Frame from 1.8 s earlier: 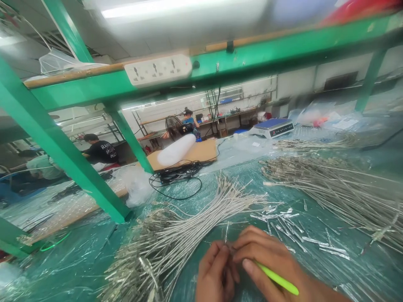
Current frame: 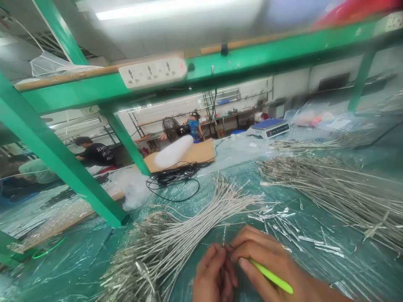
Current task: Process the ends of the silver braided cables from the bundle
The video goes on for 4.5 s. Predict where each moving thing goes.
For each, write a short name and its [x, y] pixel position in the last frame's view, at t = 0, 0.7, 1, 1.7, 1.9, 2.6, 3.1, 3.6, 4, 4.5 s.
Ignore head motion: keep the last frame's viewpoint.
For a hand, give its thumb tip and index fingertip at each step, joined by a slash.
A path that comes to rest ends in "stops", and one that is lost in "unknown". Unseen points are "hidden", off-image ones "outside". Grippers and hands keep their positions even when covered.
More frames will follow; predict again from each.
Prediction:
lime green handled pick tool: [267, 273] [266, 270] [264, 261] [261, 273] [261, 272] [261, 272] [260, 276] [261, 273] [262, 276] [264, 271]
right hand: [246, 262]/[237, 276] [247, 258]/[236, 269] [248, 248]/[234, 245] [243, 264]/[231, 274] [241, 263]/[230, 274] [241, 264]/[232, 278] [240, 268]/[229, 278] [241, 264]/[230, 275] [240, 267]/[230, 274] [245, 259]/[237, 275]

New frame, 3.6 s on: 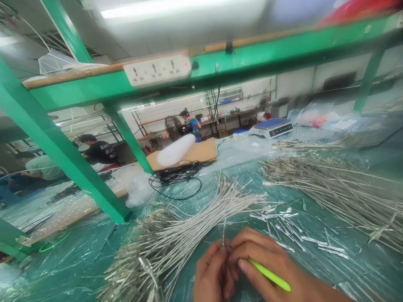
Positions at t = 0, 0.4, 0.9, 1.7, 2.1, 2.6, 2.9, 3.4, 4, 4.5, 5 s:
lime green handled pick tool: [264, 271] [265, 274] [268, 269] [267, 266] [268, 272] [269, 268] [269, 269] [270, 268] [270, 266] [265, 262] [262, 251]
left hand: [229, 245]/[235, 248] [229, 245]/[235, 248] [229, 245]/[236, 248] [233, 246]/[239, 249] [233, 245]/[240, 251] [234, 248]/[239, 255] [232, 247]/[235, 256] [231, 246]/[237, 251] [233, 248]/[237, 254] [232, 246]/[239, 251] [229, 245]/[236, 250]
right hand: [244, 262]/[233, 272] [243, 264]/[233, 271] [249, 257]/[240, 272] [246, 253]/[241, 273] [246, 261]/[241, 278] [248, 257]/[244, 276] [248, 257]/[242, 273] [251, 257]/[244, 271] [250, 257]/[243, 268] [247, 254]/[232, 252] [246, 252]/[232, 248]

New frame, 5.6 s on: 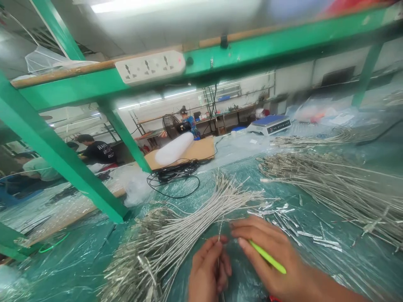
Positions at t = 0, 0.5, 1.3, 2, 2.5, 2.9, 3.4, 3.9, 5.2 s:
lime green handled pick tool: [263, 253] [259, 251] [285, 198] [259, 257] [257, 243] [265, 245] [260, 237] [263, 257] [262, 266]
left hand: [223, 239]/[229, 240] [225, 240]/[232, 243] [227, 244]/[234, 249] [221, 238]/[229, 238] [224, 241]/[232, 241] [221, 239]/[230, 238] [226, 242]/[228, 236] [218, 236]/[223, 234] [219, 237]/[223, 238]
right hand: [244, 243]/[229, 238] [243, 243]/[230, 243] [263, 198]/[255, 191] [242, 250]/[228, 250] [242, 234]/[230, 231] [248, 231]/[236, 226] [247, 225]/[236, 223] [246, 248]/[232, 250] [244, 255]/[233, 263]

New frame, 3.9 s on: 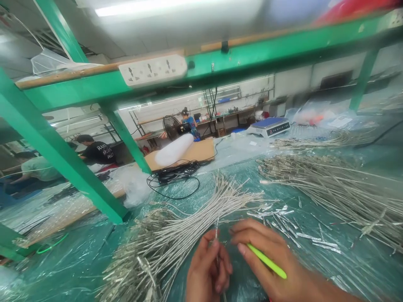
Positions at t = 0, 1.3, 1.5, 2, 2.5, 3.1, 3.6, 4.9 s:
lime green handled pick tool: [263, 258] [262, 266] [262, 266] [261, 264] [261, 266] stops
left hand: [218, 237]/[223, 235] [219, 238]/[223, 239] [220, 238]/[224, 240] stops
right hand: [245, 249]/[232, 251] [244, 256]/[232, 264] [244, 256]/[232, 264] [244, 256]/[233, 265] [243, 258]/[231, 264] [243, 257]/[229, 262] [243, 256]/[229, 260] [244, 255]/[232, 260]

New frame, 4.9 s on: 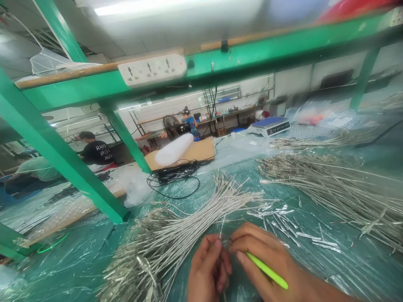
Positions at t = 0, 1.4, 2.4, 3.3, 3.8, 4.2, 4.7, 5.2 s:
lime green handled pick tool: [263, 266] [266, 260] [264, 249] [261, 262] [260, 260] [259, 251] [259, 263] [260, 256]
silver braided cable: [220, 243] [226, 249] [225, 247] [224, 246] [225, 248] [224, 247] [217, 247] [221, 244]
left hand: [221, 237]/[224, 242] [226, 242]/[231, 246] [225, 240]/[230, 246] [224, 240]/[229, 245] [225, 240]/[231, 245] [225, 241]/[229, 246] [219, 237]/[222, 241] [220, 237]/[226, 241]
right hand: [244, 254]/[232, 259] [249, 246]/[233, 239] [250, 235]/[237, 229] [244, 251]/[235, 264] [244, 248]/[228, 249] [242, 245]/[228, 239] [245, 250]/[228, 244] [243, 246]/[227, 242]

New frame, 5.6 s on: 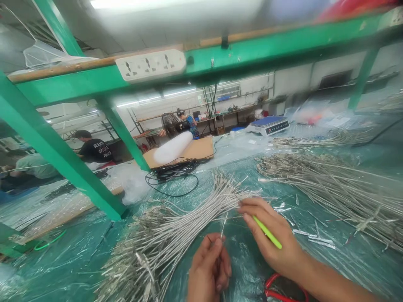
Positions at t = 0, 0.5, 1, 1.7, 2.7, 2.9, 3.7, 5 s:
lime green handled pick tool: [264, 230] [260, 236] [263, 241] [256, 263] [258, 264] [258, 264] [258, 261] [258, 255]
right hand: [247, 224]/[236, 217] [245, 230]/[233, 223] [245, 232]/[233, 228] [239, 253]/[229, 263] [241, 254]/[232, 264] [241, 253]/[233, 264] [242, 251]/[235, 264] [241, 244]/[231, 251]

